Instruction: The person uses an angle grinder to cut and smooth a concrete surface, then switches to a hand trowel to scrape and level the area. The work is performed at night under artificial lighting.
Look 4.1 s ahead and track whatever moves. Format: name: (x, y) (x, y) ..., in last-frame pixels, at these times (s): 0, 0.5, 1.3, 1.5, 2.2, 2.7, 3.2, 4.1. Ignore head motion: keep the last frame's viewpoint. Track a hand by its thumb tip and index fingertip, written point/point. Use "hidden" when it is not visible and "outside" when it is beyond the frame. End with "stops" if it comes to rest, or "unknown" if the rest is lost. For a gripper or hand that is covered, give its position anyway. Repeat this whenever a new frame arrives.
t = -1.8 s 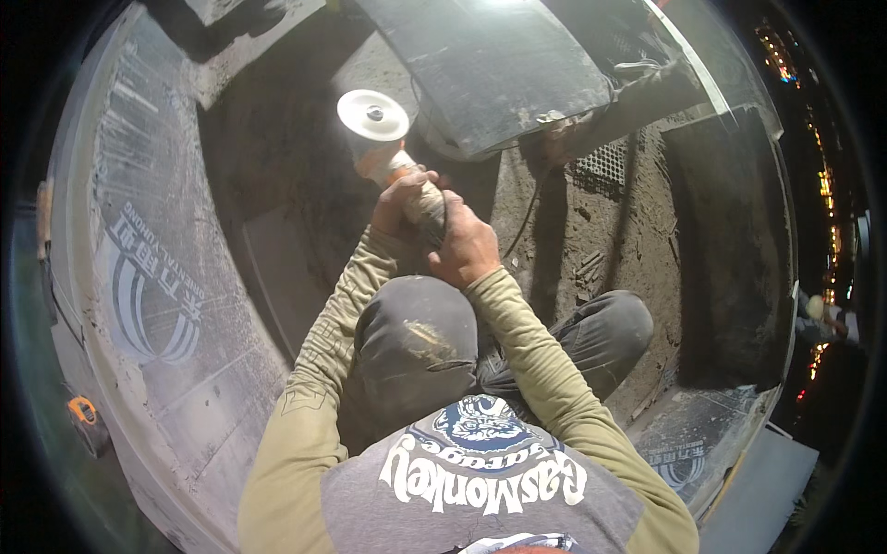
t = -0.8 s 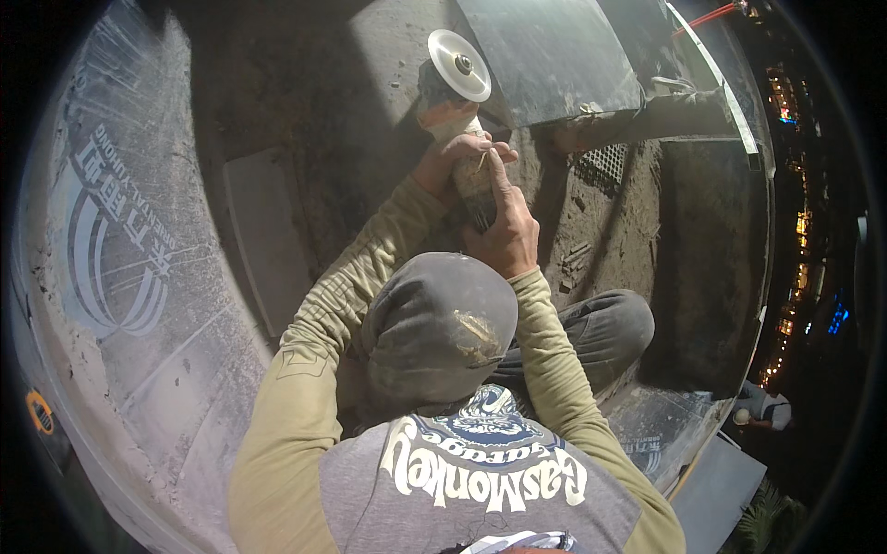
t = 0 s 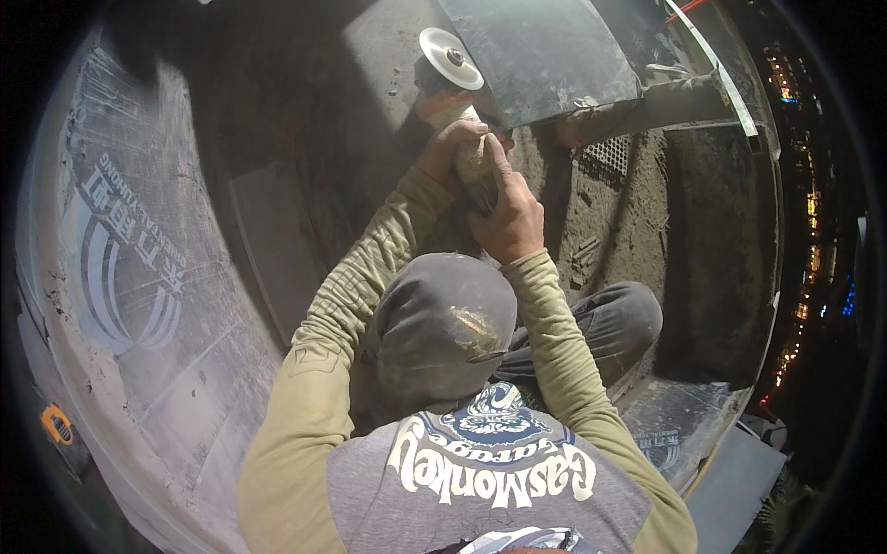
orange and white angle grinder: (459, 120) (457, 97) (460, 108) (459, 96) (462, 109) (464, 120) (462, 105) (468, 113)
left hand: (480, 126)/(495, 132) (478, 104)/(486, 112) (482, 117)/(487, 123) (480, 104)/(483, 109) (480, 113)/(492, 123) (487, 132)/(497, 136) (481, 111)/(488, 120) (489, 128)/(493, 132)
right hand: (472, 207)/(496, 138) (471, 190)/(492, 113) (478, 200)/(497, 129) (479, 188)/(495, 120) (476, 198)/(500, 128) (474, 208)/(503, 139) (478, 194)/(501, 122) (480, 204)/(499, 139)

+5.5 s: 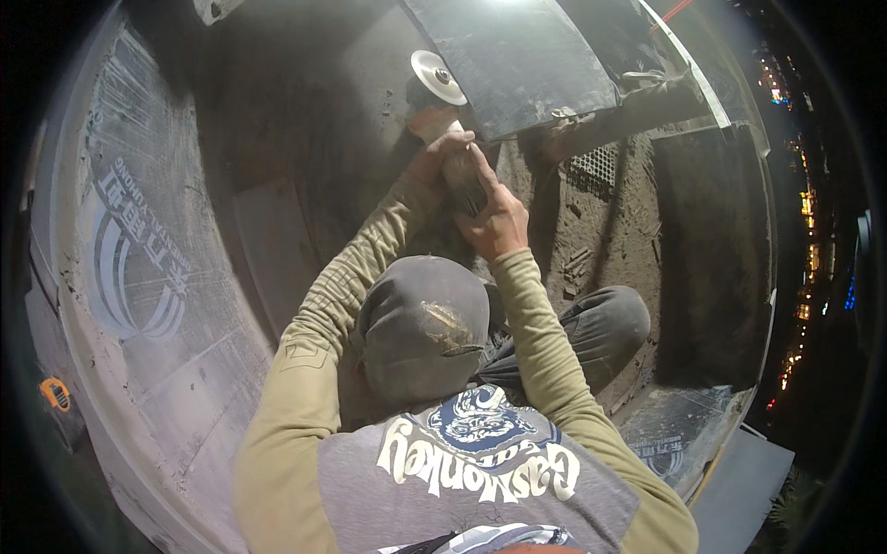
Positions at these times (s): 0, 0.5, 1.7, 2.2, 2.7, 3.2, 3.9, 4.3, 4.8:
orange and white angle grinder: (446, 130) (448, 138) (446, 124) (449, 153) (448, 135) (449, 142) (446, 130) (451, 159) (451, 139)
left hand: (465, 134)/(470, 139) (471, 143)/(481, 151) (465, 126)/(472, 135) (469, 162)/(480, 167) (471, 141)/(478, 146) (474, 148)/(480, 154) (471, 136)/(473, 139) (472, 167)/(486, 175) (471, 144)/(481, 153)
right hand: (463, 215)/(478, 148) (473, 224)/(484, 158) (470, 207)/(481, 142) (464, 239)/(485, 176) (469, 219)/(484, 150) (462, 221)/(483, 158) (467, 210)/(482, 145) (464, 237)/(490, 179) (469, 218)/(485, 154)

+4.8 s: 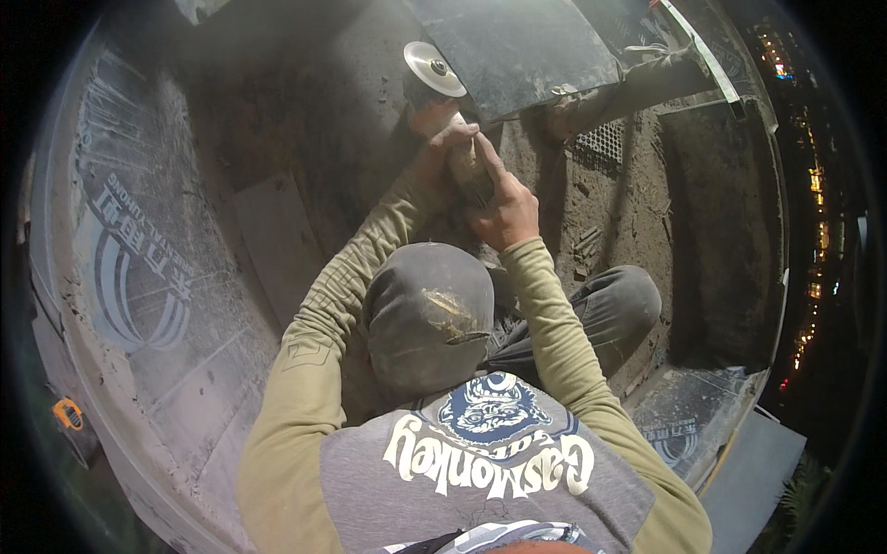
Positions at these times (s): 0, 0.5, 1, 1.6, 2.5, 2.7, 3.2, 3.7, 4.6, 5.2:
orange and white angle grinder: (446, 123) (448, 141) (449, 153) (442, 111) (442, 111) (446, 130) (449, 143) (446, 126) (450, 155) (453, 139)
left hand: (467, 126)/(479, 135) (472, 146)/(484, 150) (474, 160)/(482, 164) (468, 115)/(477, 123) (466, 116)/(474, 124) (473, 135)/(483, 142) (478, 149)/(489, 157) (471, 132)/(480, 137) (448, 175)/(458, 163) (476, 146)/(485, 148)
right hand: (470, 203)/(483, 136) (465, 218)/(489, 156) (467, 231)/(493, 169) (469, 196)/(480, 128) (472, 197)/(482, 132) (471, 212)/(487, 149) (481, 227)/(491, 163) (468, 212)/(485, 146) (461, 230)/(488, 168) (478, 227)/(492, 161)

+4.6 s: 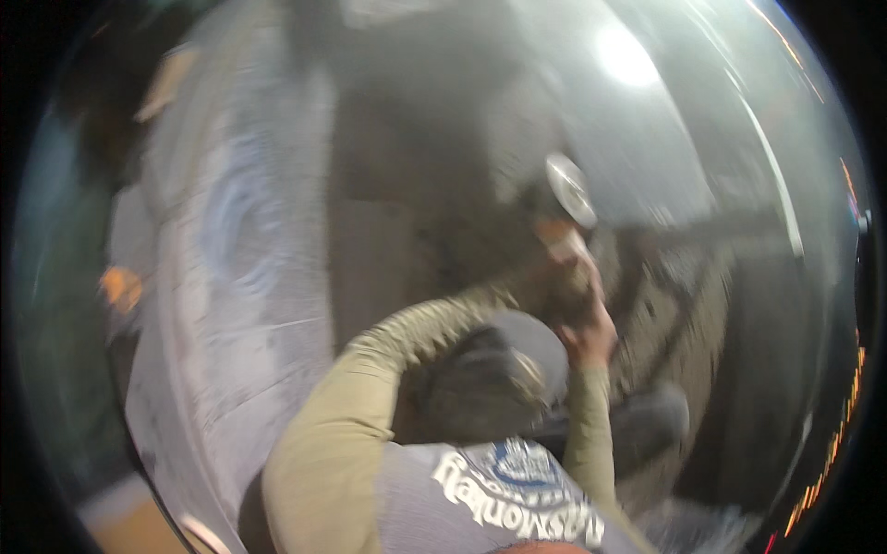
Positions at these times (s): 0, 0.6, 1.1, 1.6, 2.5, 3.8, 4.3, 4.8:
orange and white angle grinder: (564, 240) (572, 227) (578, 238) (577, 215) (573, 253) (576, 253) (576, 217) (578, 238)
left hand: (556, 256)/(567, 249) (589, 239)/(595, 243) (597, 258)/(603, 265) (595, 232)/(596, 238) (593, 272)/(597, 276) (596, 269)/(601, 273) (597, 229)/(602, 238) (597, 255)/(601, 261)
right hand: (553, 306)/(593, 261) (567, 309)/(597, 256) (572, 319)/(605, 270) (580, 301)/(603, 247) (569, 339)/(602, 285) (572, 342)/(607, 282) (574, 305)/(607, 243) (571, 323)/(602, 270)

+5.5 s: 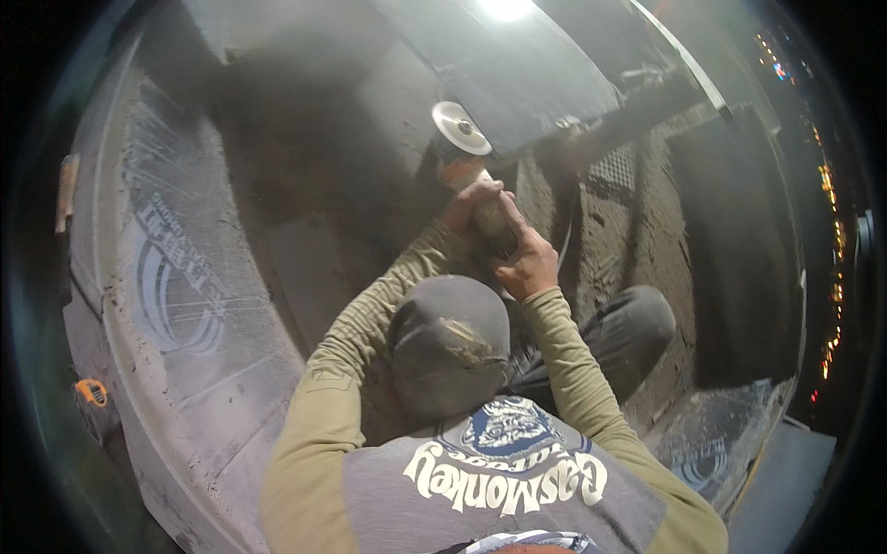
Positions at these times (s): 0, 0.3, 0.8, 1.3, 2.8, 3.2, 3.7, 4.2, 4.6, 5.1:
orange and white angle grinder: (468, 175) (477, 192) (479, 194) (477, 190) (477, 193) (476, 185) (473, 173) (477, 198) (478, 193) (474, 175)
left hand: (494, 184)/(505, 191) (502, 201)/(511, 208) (506, 205)/(513, 210) (505, 199)/(514, 205) (493, 206)/(503, 207) (497, 193)/(507, 195) (493, 179)/(503, 184) (491, 217)/(500, 209) (499, 201)/(511, 206) (494, 179)/(504, 184)
right hand: (499, 266)/(508, 196) (502, 278)/(515, 213) (508, 283)/(517, 215) (510, 277)/(515, 210) (504, 285)/(515, 210) (508, 274)/(512, 203) (501, 258)/(509, 188) (507, 291)/(516, 216) (509, 283)/(517, 211) (502, 259)/(510, 189)

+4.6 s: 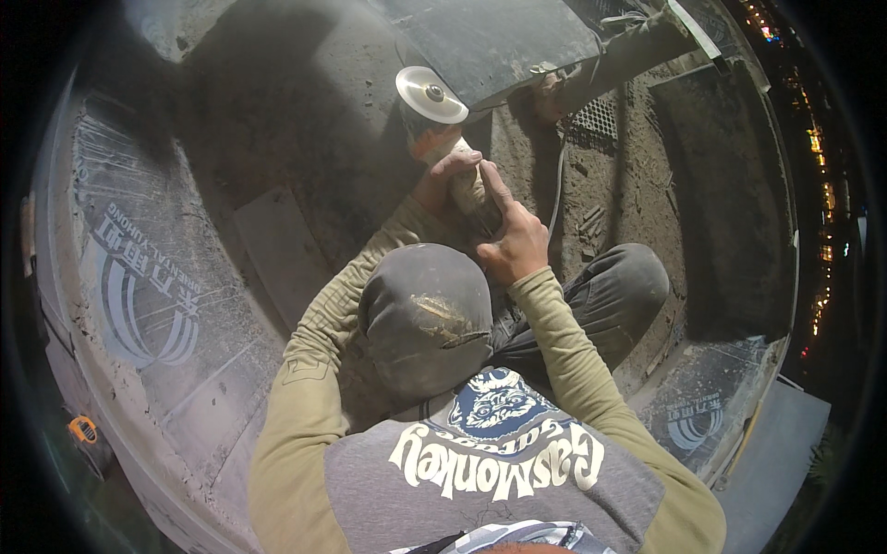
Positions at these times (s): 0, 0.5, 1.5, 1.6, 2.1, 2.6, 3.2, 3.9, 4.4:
orange and white angle grinder: (446, 148) (440, 128) (447, 150) (445, 147) (448, 143) (450, 154) (443, 137) (450, 151) (449, 151)
left hand: (470, 155)/(484, 160) (463, 131)/(475, 136) (468, 158)/(479, 162) (467, 152)/(481, 157) (465, 151)/(477, 152) (475, 165)/(487, 167) (464, 143)/(478, 145) (474, 163)/(485, 162) (473, 162)/(482, 162)
right hand: (487, 243)/(491, 164) (478, 217)/(481, 141) (486, 243)/(491, 166) (484, 238)/(490, 161) (481, 238)/(490, 160) (489, 250)/(496, 173) (483, 226)/(487, 151) (488, 248)/(495, 170) (489, 247)/(494, 169)

